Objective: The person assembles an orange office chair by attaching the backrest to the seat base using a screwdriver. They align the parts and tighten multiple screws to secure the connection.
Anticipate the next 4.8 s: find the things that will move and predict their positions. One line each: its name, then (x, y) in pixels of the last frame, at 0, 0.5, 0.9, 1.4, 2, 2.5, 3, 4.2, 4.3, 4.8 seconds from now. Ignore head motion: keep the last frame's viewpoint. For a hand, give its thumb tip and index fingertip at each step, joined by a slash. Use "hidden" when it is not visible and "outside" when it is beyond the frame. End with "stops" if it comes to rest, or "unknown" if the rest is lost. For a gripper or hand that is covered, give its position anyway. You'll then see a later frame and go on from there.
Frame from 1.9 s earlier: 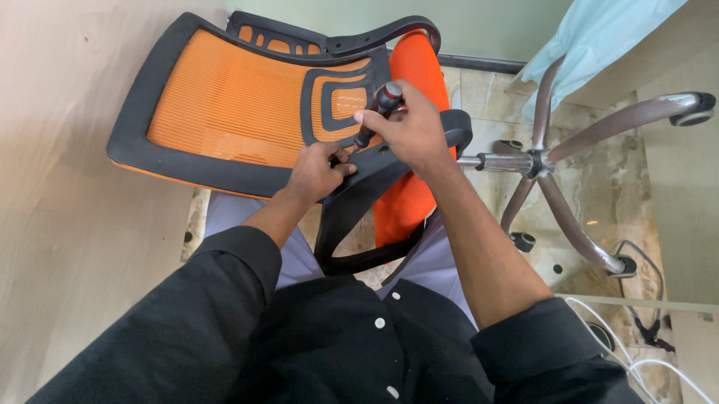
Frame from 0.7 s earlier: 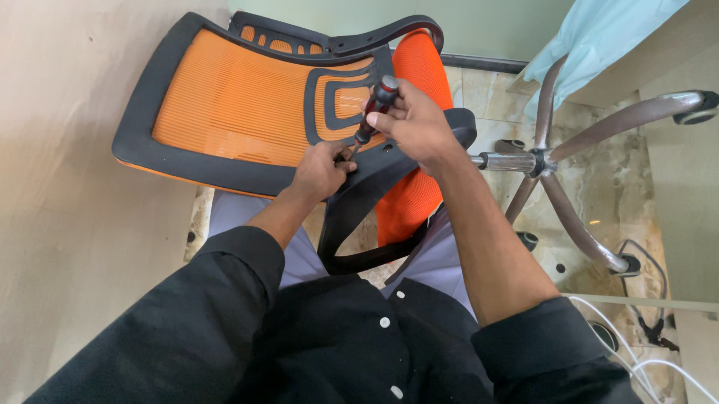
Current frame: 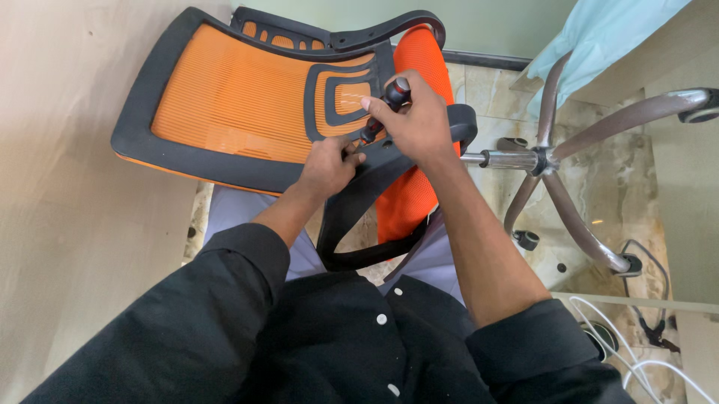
black and red screwdriver: (382, 113) (383, 114) (384, 113) (378, 113) (384, 114) (383, 114) (427, 86) (432, 87) (427, 85) (423, 81)
left hand: (362, 156)/(353, 156) (366, 162)/(352, 160) (360, 161)/(352, 157) (359, 162)/(347, 157) (361, 164)/(348, 157) (361, 163)/(351, 157) (383, 153)/(379, 147) (393, 145)/(386, 142) stops
right hand: (369, 107)/(390, 97) (372, 103)/(386, 94) (377, 105)/(386, 77) (369, 113)/(372, 80) (369, 110)/(386, 98) (369, 115)/(388, 98) (417, 87)/(436, 59) (419, 84)/(438, 65) (423, 95)/(431, 60) (404, 89)/(435, 77)

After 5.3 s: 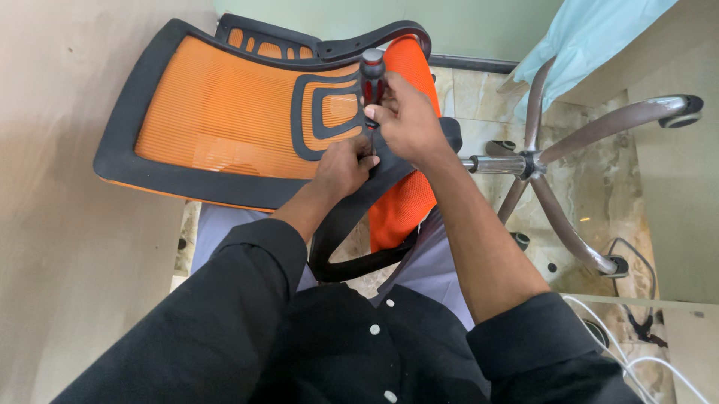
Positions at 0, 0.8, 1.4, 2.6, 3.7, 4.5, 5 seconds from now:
black and red screwdriver: (372, 92) (416, 104) (416, 107) (412, 123) (415, 143) (415, 133) (423, 139)
left hand: (377, 159)/(368, 154) (372, 158)/(366, 157) (373, 159)/(370, 155) (374, 160)/(371, 152) (382, 187)/(369, 157) stops
right hand: (367, 109)/(368, 79) (409, 111)/(423, 83) (411, 112)/(432, 64) (399, 110)/(425, 99) (416, 129)/(447, 120) (407, 126)/(433, 104) (438, 111)/(457, 95)

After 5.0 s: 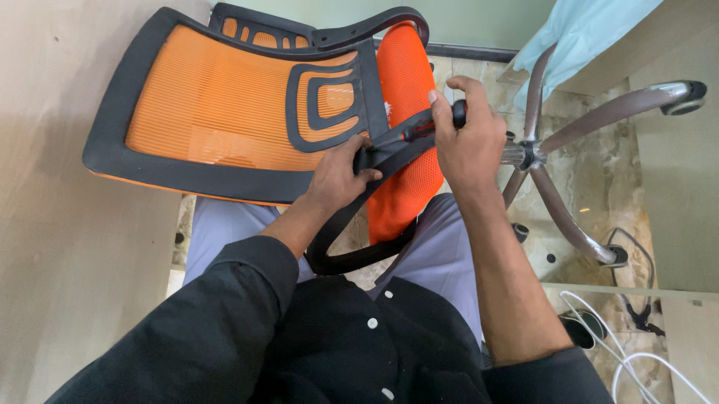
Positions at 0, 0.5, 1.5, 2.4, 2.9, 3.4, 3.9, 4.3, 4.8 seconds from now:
left hand: (380, 177)/(367, 147) (381, 174)/(373, 143) (380, 176)/(370, 145) (380, 176)/(368, 145) (380, 177)/(371, 145) (388, 148)/(384, 133) (393, 151)/(383, 142) (392, 145)/(390, 141) (394, 146)/(393, 142)
right hand: (436, 98)/(455, 81) (427, 116)/(445, 107) (417, 103)/(441, 82) (421, 121)/(442, 85) (432, 112)/(448, 89) (418, 113)/(442, 102) (413, 104)/(438, 94) (415, 116)/(434, 93) (428, 115)/(444, 100)

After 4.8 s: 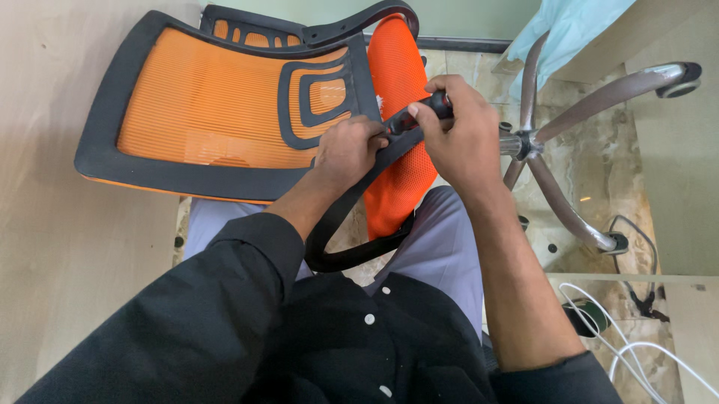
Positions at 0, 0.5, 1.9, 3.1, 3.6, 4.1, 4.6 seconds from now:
right hand: (417, 106)/(432, 90) (421, 107)/(434, 97) (425, 129)/(429, 100) (424, 115)/(441, 113) (417, 116)/(419, 89) (431, 128)/(424, 92) (437, 122)/(436, 90)

